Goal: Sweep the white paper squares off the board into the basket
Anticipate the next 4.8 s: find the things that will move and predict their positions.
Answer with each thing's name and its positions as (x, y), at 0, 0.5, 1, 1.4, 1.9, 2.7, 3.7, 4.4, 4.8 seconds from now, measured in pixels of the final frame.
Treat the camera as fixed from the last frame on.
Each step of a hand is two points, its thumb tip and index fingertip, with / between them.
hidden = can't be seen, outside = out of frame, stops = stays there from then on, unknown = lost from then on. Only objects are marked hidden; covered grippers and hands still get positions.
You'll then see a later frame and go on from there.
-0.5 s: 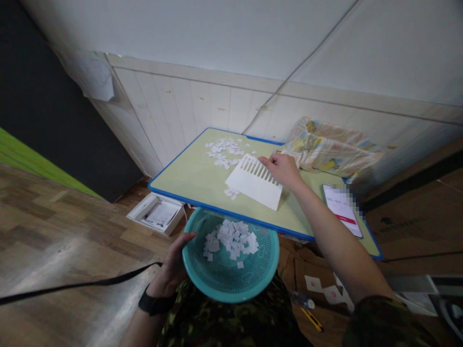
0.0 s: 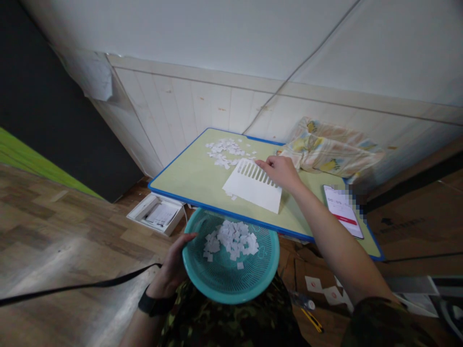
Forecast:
white slotted plastic panel: (253, 185) (268, 180) (268, 182) (274, 183) (264, 179) (253, 184) (252, 186) (250, 191) (251, 190)
right hand: (259, 160)/(268, 171) (271, 156)/(281, 167) (272, 157)/(283, 168) (274, 158)/(287, 169) (270, 155)/(279, 166) (259, 162)/(267, 171) (257, 164)/(266, 173) stops

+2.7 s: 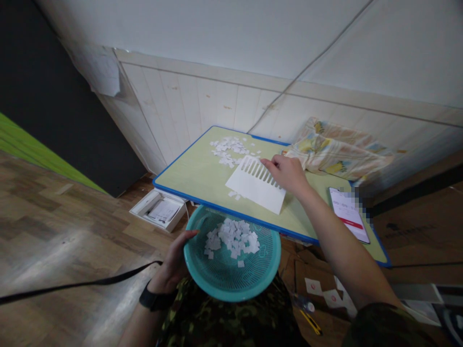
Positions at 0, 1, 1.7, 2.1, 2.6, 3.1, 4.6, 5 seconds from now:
white slotted plastic panel: (257, 183) (256, 185) (254, 191) (255, 190) (251, 196) (253, 194) (252, 197) (279, 167)
right hand: (264, 161)/(271, 171) (261, 163)/(270, 172) (257, 167)/(266, 176) (259, 166)/(268, 174) (253, 171)/(265, 183) (256, 169)/(270, 180) (254, 173)/(267, 184) (289, 148)/(297, 158)

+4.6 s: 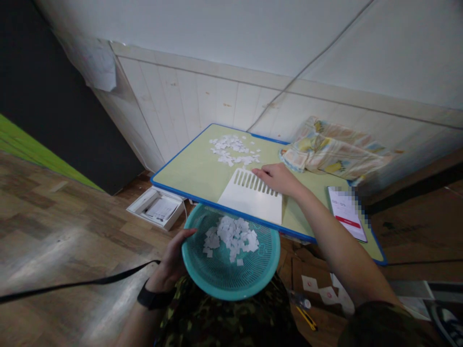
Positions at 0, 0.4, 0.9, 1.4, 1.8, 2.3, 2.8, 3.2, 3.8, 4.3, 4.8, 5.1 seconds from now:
teal plastic basket: (231, 250) (228, 250) (219, 255) (217, 251) (214, 251) (213, 251) (215, 251) (217, 253) stops
white slotted plastic panel: (252, 196) (280, 166) (275, 169) (259, 157) (250, 159) (257, 159) (262, 160) (262, 157) (266, 163) (270, 162) stops
white paper squares: (232, 150) (232, 150) (232, 150) (224, 147) (221, 146) (222, 147) (224, 147) stops
left hand: (198, 231)/(202, 235) (198, 232)/(202, 234) (190, 232)/(191, 233) (188, 231)/(190, 233) (186, 231)/(190, 231) (186, 231)/(188, 231) (187, 232)/(187, 233) stops
right hand: (254, 171)/(267, 183) (290, 146)/(297, 157) (279, 164)/(287, 163) (266, 159)/(273, 161) (256, 161)/(260, 162) (264, 158)/(267, 158) (270, 157)/(274, 157) (270, 155)/(274, 156) (276, 160)/(277, 157) (279, 159)/(280, 156) stops

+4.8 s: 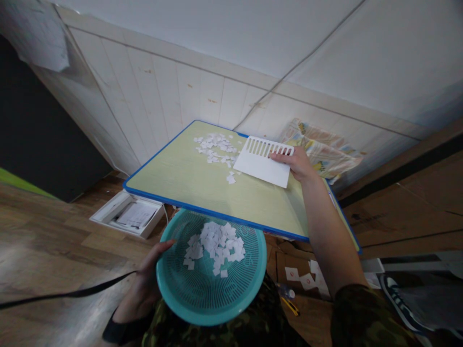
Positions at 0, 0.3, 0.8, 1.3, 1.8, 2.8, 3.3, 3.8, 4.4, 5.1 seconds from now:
white slotted plastic panel: (264, 161) (264, 162) (263, 166) (262, 164) (262, 168) (260, 169) (253, 177) (260, 174) (260, 176) (252, 187)
right hand: (272, 160)/(273, 156) (272, 160)/(272, 157) (274, 162)/(273, 157) (271, 161)/(270, 157) (269, 164)/(268, 160) (269, 166)/(267, 163) (263, 173)/(262, 170) (268, 170)/(267, 167) (267, 173)/(266, 169) (261, 182)/(259, 178)

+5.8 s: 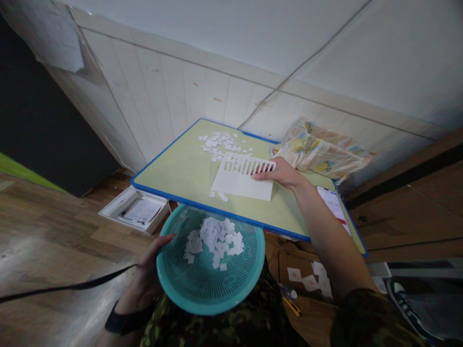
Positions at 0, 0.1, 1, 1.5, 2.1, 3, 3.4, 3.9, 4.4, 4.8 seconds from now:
white slotted plastic panel: (245, 177) (244, 178) (240, 188) (241, 189) (264, 153) (236, 166) (196, 149) (214, 139) (209, 135) (253, 154)
right hand: (258, 179)/(255, 174) (257, 181)/(254, 175) (257, 193)/(252, 188) (258, 194)/(255, 190) (274, 156)/(275, 155) (249, 167)/(250, 166) (207, 152)/(212, 150) (227, 141)/(231, 141) (221, 140)/(226, 141) (263, 158)/(270, 161)

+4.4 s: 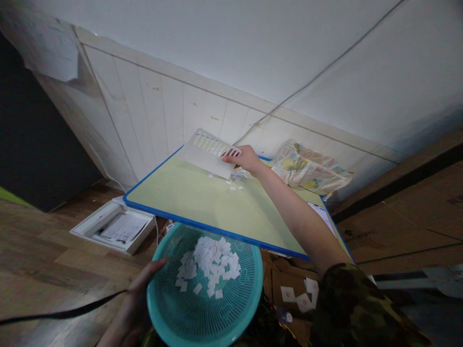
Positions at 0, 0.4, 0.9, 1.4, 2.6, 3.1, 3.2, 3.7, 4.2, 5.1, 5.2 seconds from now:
white slotted plastic panel: (210, 154) (251, 174) (268, 186) (268, 185) (265, 187) (271, 190) (271, 187) (272, 185) (271, 184) (273, 194) (273, 193)
right hand: (223, 160)/(226, 160) (261, 178)/(267, 180) (279, 190)/(280, 188) (280, 190)/(281, 188) (274, 192)/(276, 189) (282, 194)/(282, 191) (280, 192)/(281, 190) (281, 189)/(283, 187) (279, 187)/(281, 187) (285, 199)/(285, 198) (285, 198)/(284, 196)

